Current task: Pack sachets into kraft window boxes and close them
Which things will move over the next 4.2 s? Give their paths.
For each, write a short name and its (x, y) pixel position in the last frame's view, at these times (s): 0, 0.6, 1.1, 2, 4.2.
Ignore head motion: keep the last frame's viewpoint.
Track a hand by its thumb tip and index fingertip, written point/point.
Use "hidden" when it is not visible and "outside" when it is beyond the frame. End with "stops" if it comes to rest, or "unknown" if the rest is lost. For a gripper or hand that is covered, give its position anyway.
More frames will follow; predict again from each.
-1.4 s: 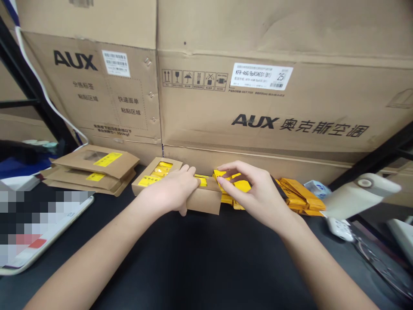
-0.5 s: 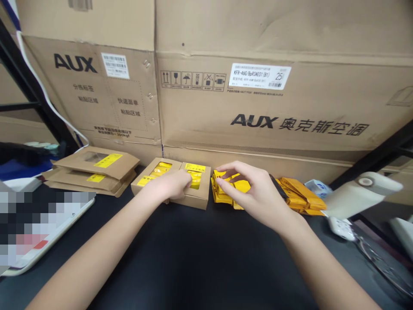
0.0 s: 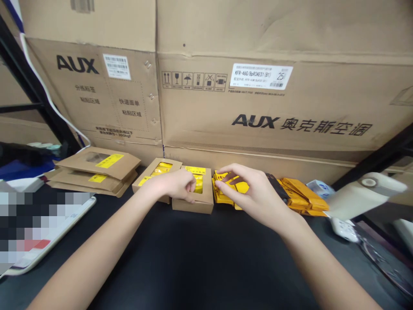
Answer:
filled kraft window box with yellow label: (194, 189) (199, 256) (195, 262) (185, 215) (184, 180)
open-ended kraft window box with yellow label: (99, 162) (99, 162) (99, 162) (99, 162) (79, 149)
left hand: (193, 202)/(189, 194) (204, 247)/(224, 224) (198, 246)/(197, 212) (189, 188)/(189, 184) (126, 143)/(111, 132)
right hand: (219, 183)/(218, 178) (221, 183)/(219, 178) (221, 182)/(219, 177) (202, 223)/(202, 215) (198, 201)/(193, 187)

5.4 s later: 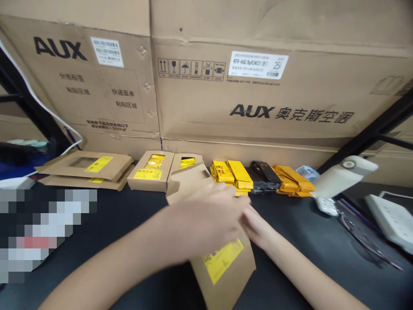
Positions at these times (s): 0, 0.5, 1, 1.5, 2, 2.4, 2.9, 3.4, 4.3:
open-ended kraft window box with yellow label: (213, 237) (189, 267) (191, 269) (206, 227) (222, 228) (223, 233) (225, 247) (224, 250) (224, 260)
left hand: (235, 225)/(238, 222) (226, 194)/(225, 186) (228, 189)/(232, 185) (216, 153)/(219, 142) (204, 189)/(207, 179) (206, 196)/(207, 185) (208, 198)/(210, 200) (207, 199)/(211, 197) (205, 204)/(206, 183)
right hand: (226, 202)/(218, 199) (221, 224)/(212, 207) (202, 249)/(204, 205) (224, 214)/(220, 200) unknown

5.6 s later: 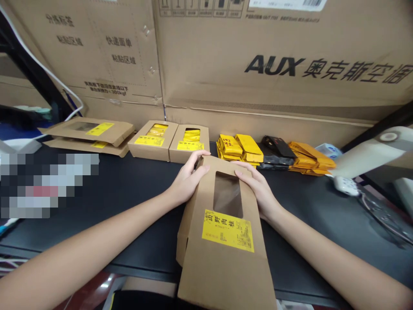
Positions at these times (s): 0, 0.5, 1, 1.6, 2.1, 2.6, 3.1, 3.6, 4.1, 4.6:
open-ended kraft window box with yellow label: (226, 218) (226, 220) (225, 223) (226, 224) (231, 229) (201, 146) (190, 130) (193, 128) (192, 126) (189, 125)
left hand: (208, 166)/(210, 156) (206, 166)/(213, 159) (208, 165)/(211, 164) (213, 166)/(216, 171) (218, 170)/(220, 173) (149, 123)/(163, 126) (154, 129)/(155, 130) (152, 128)/(153, 126) (150, 128)/(153, 124) (147, 126)/(150, 123)
right hand: (235, 169)/(232, 164) (238, 168)/(239, 175) (235, 170)/(230, 169) (237, 169)/(231, 173) (243, 166)/(234, 170) (256, 162)/(257, 160) (240, 168)/(239, 153) (241, 169)/(240, 156) (241, 169)/(242, 152) (257, 161)/(262, 138)

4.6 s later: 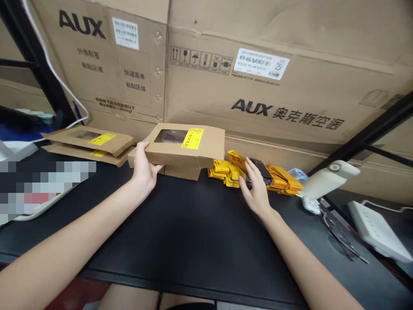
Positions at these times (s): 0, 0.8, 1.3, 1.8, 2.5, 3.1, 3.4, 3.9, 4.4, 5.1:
open-ended kraft window box with yellow label: (185, 145) (183, 145) (206, 168) (212, 186) (210, 181) (207, 172) (209, 177) (208, 176) (213, 181) (216, 189)
bunch of yellow sachets: (237, 161) (241, 187) (249, 190) (260, 200) (242, 207) (239, 202) (249, 181) (248, 174) (213, 183) (211, 189)
left hand: (150, 142)/(152, 139) (145, 140)/(149, 138) (175, 148)/(179, 146) (189, 167)/(191, 158) (192, 162)/(186, 154) (184, 155)/(181, 151) (188, 160)/(183, 155) (186, 161)/(181, 155) (190, 162)/(186, 157) (195, 167)/(190, 161)
right hand: (239, 179)/(243, 161) (247, 172)/(248, 170) (248, 169)/(248, 172) (253, 168)/(248, 173) (250, 171)/(247, 178) (237, 177)/(234, 171) (244, 174)/(244, 168) (240, 175)/(231, 173) (242, 179)/(231, 183) (233, 185)/(231, 191)

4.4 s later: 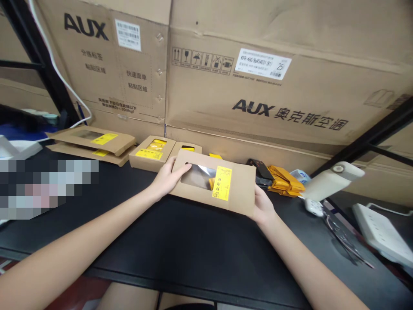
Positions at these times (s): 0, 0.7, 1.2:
open-ended kraft window box with yellow label: (213, 182) (217, 189) (220, 191)
left hand: (190, 163)/(186, 157) (195, 167)/(190, 161) (199, 174)/(193, 164)
right hand: (243, 179)/(231, 184) (234, 186)/(231, 192) (238, 183)/(232, 189)

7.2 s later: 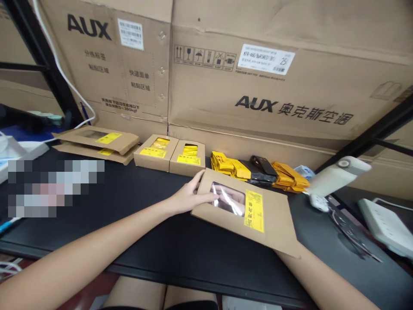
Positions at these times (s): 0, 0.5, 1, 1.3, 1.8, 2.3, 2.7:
open-ended kraft window box with yellow label: (243, 208) (243, 207) (228, 175) (222, 160) (227, 169) stops
bunch of yellow sachets: (237, 169) (237, 169) hidden hidden hidden (267, 165) (269, 166)
left hand: (219, 195)/(212, 170) (218, 197)/(211, 169) (206, 171)/(196, 153) (198, 161)/(190, 148) (203, 167)/(194, 153) (204, 168)/(191, 150) (205, 170)/(191, 149)

